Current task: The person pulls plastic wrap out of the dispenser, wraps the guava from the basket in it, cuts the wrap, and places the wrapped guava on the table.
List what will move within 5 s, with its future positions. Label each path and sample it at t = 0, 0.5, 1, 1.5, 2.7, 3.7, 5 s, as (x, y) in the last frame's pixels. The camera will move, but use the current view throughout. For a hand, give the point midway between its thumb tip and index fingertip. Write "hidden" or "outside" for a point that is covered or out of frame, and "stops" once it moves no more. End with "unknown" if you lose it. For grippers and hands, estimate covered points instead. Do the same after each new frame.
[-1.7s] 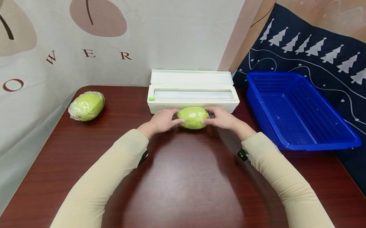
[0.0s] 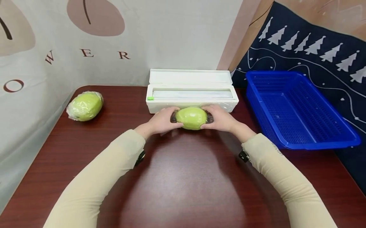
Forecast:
green guava: (192, 118) (192, 120) (192, 120) (193, 123) (193, 126) (180, 124) (180, 124)
clear plastic wrap sheet: (192, 114) (192, 115) (192, 116) (193, 118) (191, 120) (169, 125) (169, 125)
left hand: (177, 117) (178, 119) (177, 120) (177, 123) (176, 117) (149, 97) unknown
right hand: (196, 118) (196, 120) (198, 119) (198, 122) (199, 120) (194, 98) (150, 95)

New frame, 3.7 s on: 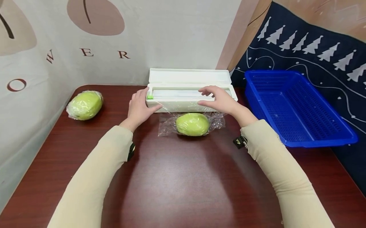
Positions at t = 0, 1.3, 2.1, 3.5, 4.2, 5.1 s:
small green cutter slider: (150, 97) (151, 97) (151, 98) (154, 98) (159, 98) (165, 97)
right hand: (194, 97) (149, 94) (147, 98) (152, 99) (156, 99) (162, 98)

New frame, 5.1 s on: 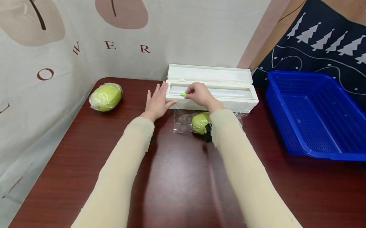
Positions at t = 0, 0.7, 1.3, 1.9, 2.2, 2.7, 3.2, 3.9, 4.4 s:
small green cutter slider: (183, 94) (188, 95) (206, 96) (217, 96) (227, 97) (234, 97) (236, 97) (245, 97) (249, 98)
right hand: (180, 95) (185, 96) (202, 96) (215, 97) (225, 97) (232, 98) (234, 98) (244, 98) (247, 97)

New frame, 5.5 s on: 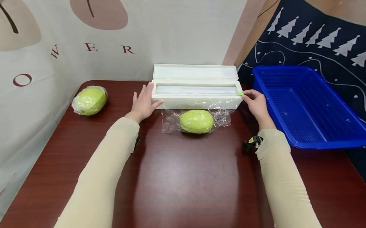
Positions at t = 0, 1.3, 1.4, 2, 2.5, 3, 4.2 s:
right hand: (239, 93) (197, 122) stops

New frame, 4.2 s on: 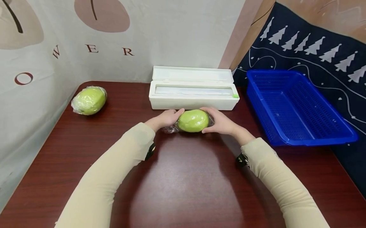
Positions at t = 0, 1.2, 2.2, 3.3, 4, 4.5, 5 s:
green guava: (193, 121) (194, 125) (193, 122) (189, 121) (190, 119) stops
clear plastic wrap sheet: (192, 122) (195, 126) (193, 124) (185, 123) (185, 119) stops
left hand: (176, 113) (180, 119) (186, 119) (185, 116) (164, 118) (169, 113) (177, 110)
right hand: (196, 120) (198, 119) (212, 118) (189, 120) stops

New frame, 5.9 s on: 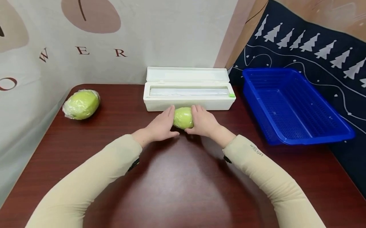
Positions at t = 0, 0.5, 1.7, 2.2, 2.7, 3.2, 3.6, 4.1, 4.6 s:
green guava: (184, 118) (187, 120) (188, 131) (192, 126) (193, 127) (184, 125) (170, 120) (136, 104) (119, 100)
clear plastic wrap sheet: (184, 118) (187, 120) (188, 131) (192, 126) (193, 127) (184, 126) (170, 121) (136, 105) (119, 100)
left hand: (171, 119) (173, 121) (174, 123) (172, 117) (179, 124) (171, 122) (155, 116) (121, 98) (102, 93)
right hand: (184, 120) (188, 120) (191, 128) (195, 128) (195, 125) (186, 124) (172, 118) (140, 104) (124, 101)

